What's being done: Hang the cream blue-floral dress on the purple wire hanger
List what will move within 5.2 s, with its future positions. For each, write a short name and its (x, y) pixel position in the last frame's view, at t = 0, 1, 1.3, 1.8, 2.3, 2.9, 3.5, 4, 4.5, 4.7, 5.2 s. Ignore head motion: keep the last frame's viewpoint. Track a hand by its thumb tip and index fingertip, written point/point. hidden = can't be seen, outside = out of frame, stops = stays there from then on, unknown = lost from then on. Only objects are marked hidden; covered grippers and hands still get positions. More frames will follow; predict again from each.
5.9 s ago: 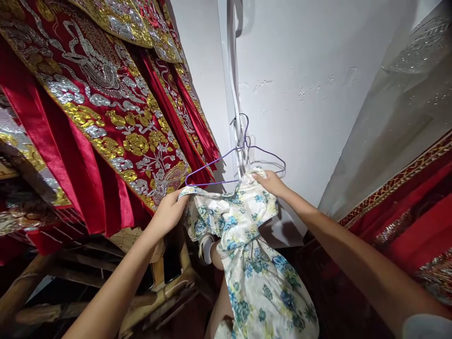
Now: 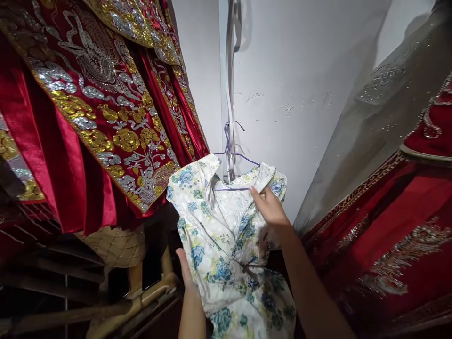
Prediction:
cream blue-floral dress: (230, 247) (236, 234) (230, 233) (232, 237) (236, 230) (240, 236) (229, 236) (243, 251) (244, 268) (251, 258) (240, 240)
left hand: (200, 238)/(208, 237) (224, 246)/(225, 243) (226, 254)/(226, 250) (216, 247)/(212, 241) (234, 250)/(236, 253) (238, 238)/(239, 229) (162, 172)/(173, 184) (203, 218)/(208, 226) (229, 213)/(242, 216) (235, 239)/(228, 248) (182, 219)/(182, 227)
right hand: (252, 190)/(257, 199) (227, 251)/(236, 265) (231, 248)/(236, 261) (233, 248)/(239, 260) (237, 238)/(236, 250) (236, 172)/(234, 179) (236, 217)/(242, 228) (257, 226)/(254, 233) (226, 248)/(233, 246) (248, 228)/(252, 231) (255, 176)/(250, 173)

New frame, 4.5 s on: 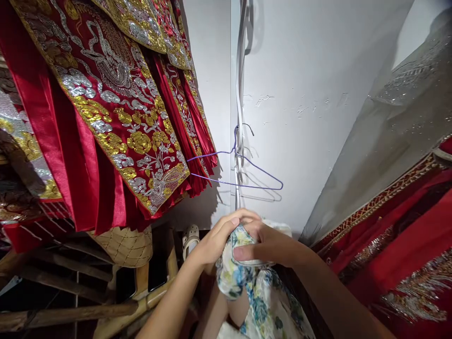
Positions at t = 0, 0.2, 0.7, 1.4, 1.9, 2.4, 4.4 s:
cream blue-floral dress: (256, 278) (262, 267) (249, 246) (252, 246) (256, 240) (253, 246) (219, 242)
purple wire hanger: (234, 167) (234, 167) (234, 167) (234, 167) (234, 167) (258, 173) (173, 165)
left hand: (239, 217)/(252, 221) (245, 245)/(237, 254) (190, 221)/(189, 229) (190, 180)/(197, 179) (197, 181)/(196, 190) (208, 175)/(210, 177) (186, 152)/(202, 165)
right hand: (236, 255)/(244, 253) (261, 235)/(264, 238) (265, 179)/(260, 176) (269, 192)/(277, 200) (277, 196)/(284, 203) (269, 206)/(271, 210) (287, 311)/(230, 243)

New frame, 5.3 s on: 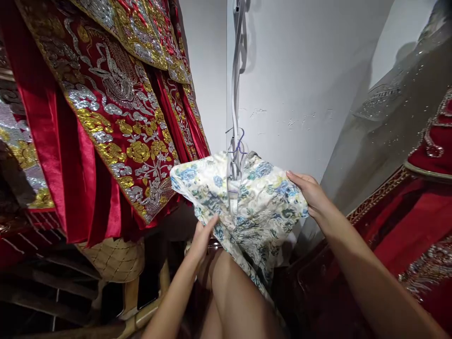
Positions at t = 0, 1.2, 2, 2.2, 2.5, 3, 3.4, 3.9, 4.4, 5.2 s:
cream blue-floral dress: (246, 207) (244, 211) (234, 209) (238, 209) (240, 213) (243, 205) (267, 225) (252, 223) (254, 230) (245, 216)
right hand: (287, 174)/(284, 179) (235, 258)/(237, 272) (244, 173)/(244, 182) (240, 186)/(240, 196) (238, 191)/(239, 199) (236, 235)/(238, 247) (244, 259)/(249, 272) (249, 226)/(251, 212) (259, 211)/(259, 213) (270, 194)/(283, 202)

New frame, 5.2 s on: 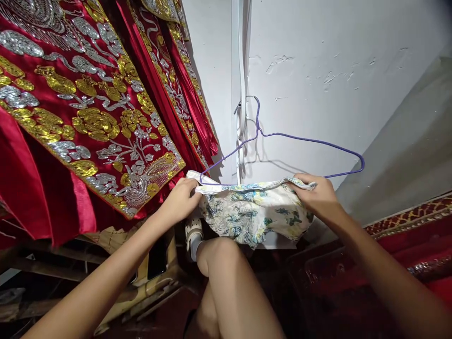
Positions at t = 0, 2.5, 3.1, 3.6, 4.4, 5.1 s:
cream blue-floral dress: (251, 209) hidden hidden (221, 199) (223, 187) (228, 189)
purple wire hanger: (272, 155) hidden hidden (232, 150) stops
right hand: (286, 183)/(303, 194) (258, 261)/(239, 262) (263, 265)/(249, 270) (245, 218)/(246, 214) (231, 212)/(237, 222) (239, 193)/(240, 206)

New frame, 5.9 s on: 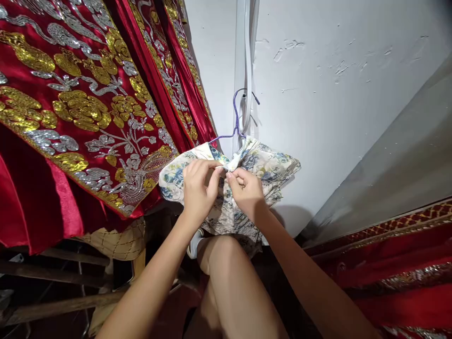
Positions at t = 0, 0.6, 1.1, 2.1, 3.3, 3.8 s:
cream blue-floral dress: (230, 193) (224, 182) (255, 199) (255, 234) (246, 202) (252, 195)
purple wire hanger: (233, 139) (233, 139) (233, 139) (233, 139) (253, 149) (241, 143)
left hand: (221, 167)/(222, 168) (157, 152)/(160, 152) (208, 201)/(211, 199) (240, 231)/(231, 233) (204, 160)/(207, 157) (196, 148)/(203, 148)
right hand: (226, 173)/(229, 185) (229, 201)/(240, 208) (236, 233)/(240, 248) (252, 238)/(254, 240) (293, 184)/(306, 149) (300, 165)/(303, 171)

